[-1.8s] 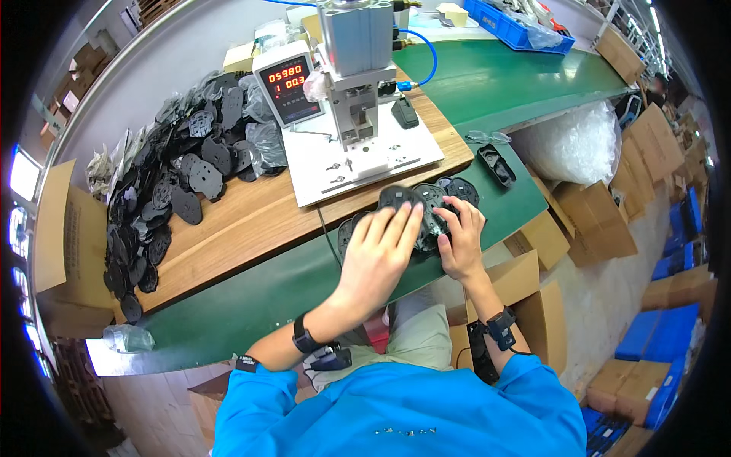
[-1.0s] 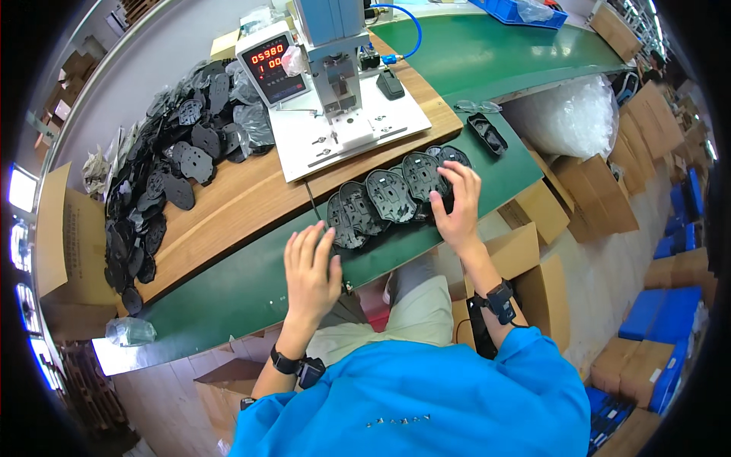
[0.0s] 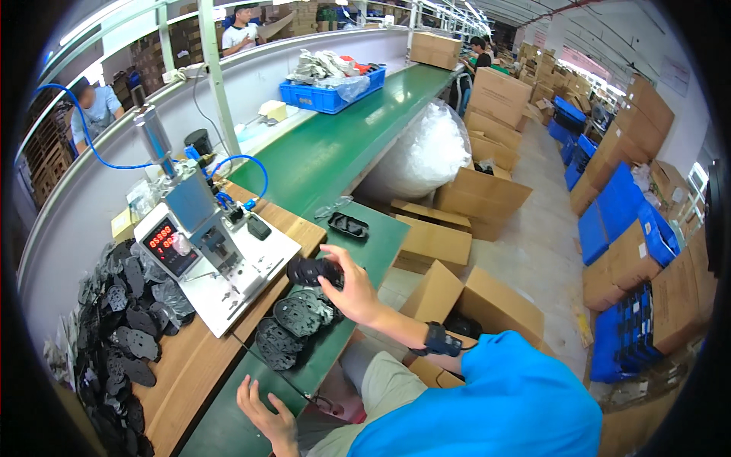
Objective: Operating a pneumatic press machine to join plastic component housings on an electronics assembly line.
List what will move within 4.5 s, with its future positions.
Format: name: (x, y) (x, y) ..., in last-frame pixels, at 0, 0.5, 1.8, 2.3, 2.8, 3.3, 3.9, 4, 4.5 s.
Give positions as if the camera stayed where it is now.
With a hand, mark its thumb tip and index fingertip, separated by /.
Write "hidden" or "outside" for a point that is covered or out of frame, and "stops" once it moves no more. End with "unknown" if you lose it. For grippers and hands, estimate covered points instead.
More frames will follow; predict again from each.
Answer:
black oval plastic housing plate: (313, 272) (302, 352) (260, 213) (258, 213) (260, 214) (325, 274) stops
black oval plastic housing plate: (279, 334) (279, 334) (279, 334) (279, 334) (279, 334) (279, 334) (269, 338) (264, 349) (282, 370)
left hand: (269, 395)/(252, 381) (307, 375)/(295, 372) (255, 408)/(244, 397) unknown
right hand: (321, 282)/(324, 251) (294, 349)/(289, 325) (251, 226)/(259, 191) (256, 231)/(259, 197) (257, 228)/(259, 200) (324, 296)/(320, 268) (289, 344)/(281, 338) (292, 356)/(280, 354) (301, 377)/(291, 372)

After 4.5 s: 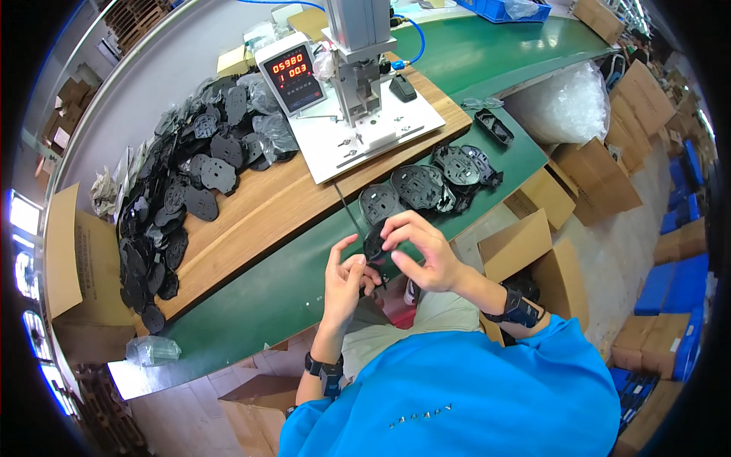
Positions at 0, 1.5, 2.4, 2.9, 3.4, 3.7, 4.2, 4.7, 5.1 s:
black oval plastic housing plate: (378, 242) (399, 77) (399, 82) (398, 71) (398, 75) (402, 74) stops
left hand: (359, 254)/(353, 236) (333, 284)/(320, 266) (334, 285)/(326, 271) stops
right hand: (396, 257)/(391, 248) (384, 83)/(403, 55) (387, 95)/(401, 54) (385, 76)/(402, 40) (386, 87)/(407, 48) (392, 89)/(411, 50) (391, 92)/(410, 54) (387, 89)/(411, 54) (394, 95)/(414, 56)

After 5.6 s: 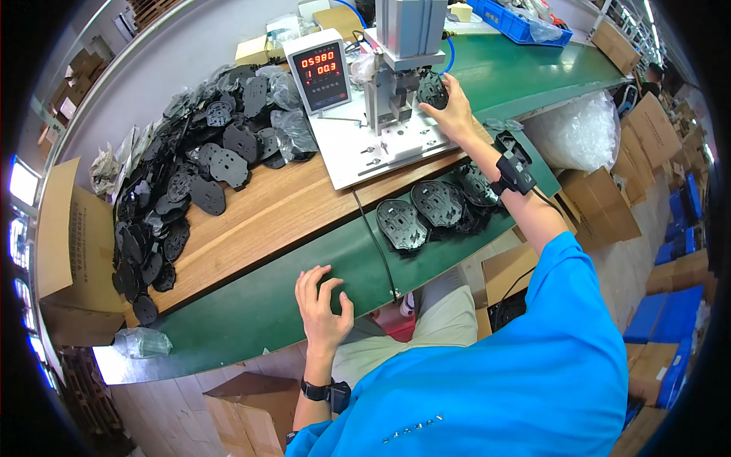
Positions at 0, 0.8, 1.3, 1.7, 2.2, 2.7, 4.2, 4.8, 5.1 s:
black oval plastic housing plate: (432, 91) (462, 100) (382, 254) (385, 322) (387, 304) (388, 295) (401, 141) stops
left hand: (341, 296)/(338, 284) (340, 299)/(338, 286) (341, 301)/(315, 274) (378, 326)/(350, 278) (375, 324)/(381, 320) (378, 315)/(384, 319) (340, 289)/(334, 272) (338, 292)/(336, 277) (339, 294)/(336, 278)
right hand: (420, 105)/(446, 72) (441, 130)/(471, 99) (399, 296)/(404, 254) (420, 349)/(389, 294) (400, 347)/(390, 321) (411, 326)/(399, 315) (414, 154)/(401, 148) (405, 165)/(397, 156) (401, 170)/(397, 163)

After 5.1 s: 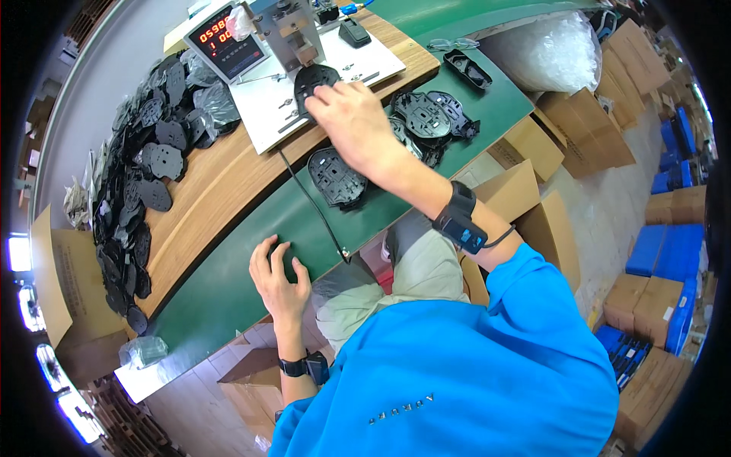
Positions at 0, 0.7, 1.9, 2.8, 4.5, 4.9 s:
black oval plastic housing plate: (316, 89) (337, 118) (323, 90) (320, 86) (320, 84) (313, 226)
right hand: (323, 116)/(317, 110) (361, 147)/(341, 126) (349, 116)/(325, 96) (340, 103)/(324, 97) (336, 103)/(325, 97) (349, 240)/(331, 239)

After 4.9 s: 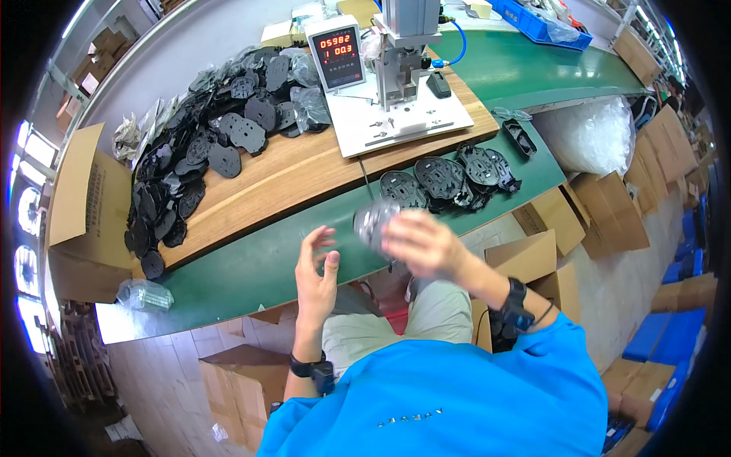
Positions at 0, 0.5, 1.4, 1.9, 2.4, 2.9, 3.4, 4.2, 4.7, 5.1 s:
black oval plastic housing plate: (378, 226) (393, 285) (456, 275) (417, 254) (350, 253) (354, 252) (348, 263) (339, 266) (366, 229) (384, 200)
black oval plastic housing plate: (403, 191) (403, 191) (403, 191) (403, 191) (403, 191) (408, 210) (367, 218) (352, 241) (378, 217) hidden
black oval plastic housing plate: (439, 178) (439, 178) (439, 178) (439, 178) (439, 178) (439, 178) (439, 178) (429, 193) (398, 205) hidden
left hand: (341, 252)/(335, 236) (378, 273)/(377, 268) (345, 111)/(343, 91) (355, 242)/(357, 222) (332, 243)/(334, 227) (338, 239)/(343, 219) (337, 253)/(356, 241) (340, 262)/(339, 244) (381, 223)/(364, 206) (395, 199)/(362, 175)
right hand: (403, 247)/(391, 241) (423, 308)/(406, 300) (462, 298)/(460, 284) (420, 293)/(420, 273) (418, 240)/(407, 196) (443, 217)/(425, 203) (377, 265)/(362, 246) (436, 232)/(425, 208) (443, 214)/(439, 182) (482, 186)/(490, 170)

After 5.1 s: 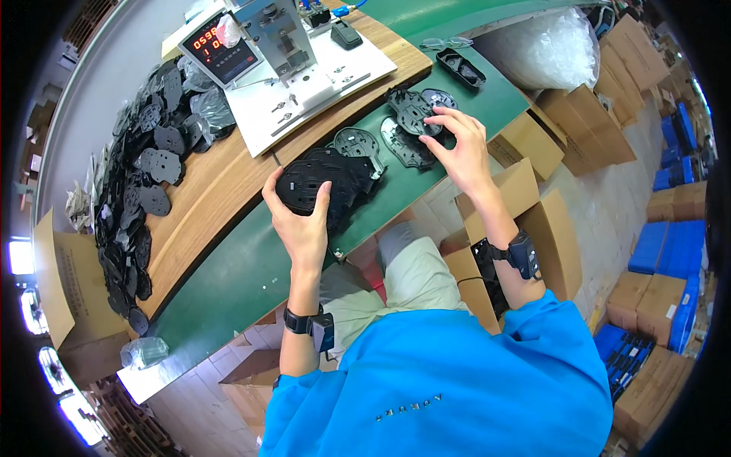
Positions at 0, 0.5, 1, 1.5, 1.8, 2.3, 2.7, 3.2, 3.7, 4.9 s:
black oval plastic housing plate: (412, 112) (462, 90) (431, 103) (430, 107) (430, 107) (430, 107) (430, 107) (430, 107) (430, 107) hidden
black oval plastic housing plate: (312, 190) (319, 184) (323, 167) (327, 174) (332, 173) (382, 52) (361, 29) (356, 33) (349, 17) (421, 104)
left hand: (325, 184)/(280, 169) (323, 199)/(296, 169) (364, 205)/(348, 169) (340, 205)/(337, 189) (348, 212)/(351, 206) (348, 196)/(328, 185) (349, 201)/(335, 185) (351, 200)/(340, 182) (331, 222)/(312, 200) (307, 248)/(290, 230)
right hand: (427, 137)/(433, 116) (475, 116)/(477, 111) (429, 152)/(435, 112) (403, 178)/(404, 151) (349, 199)/(353, 194) (404, 30)/(396, 30) (349, 8)/(347, 10) (342, 10)/outside (342, 33)/outside (421, 157)/(412, 111)

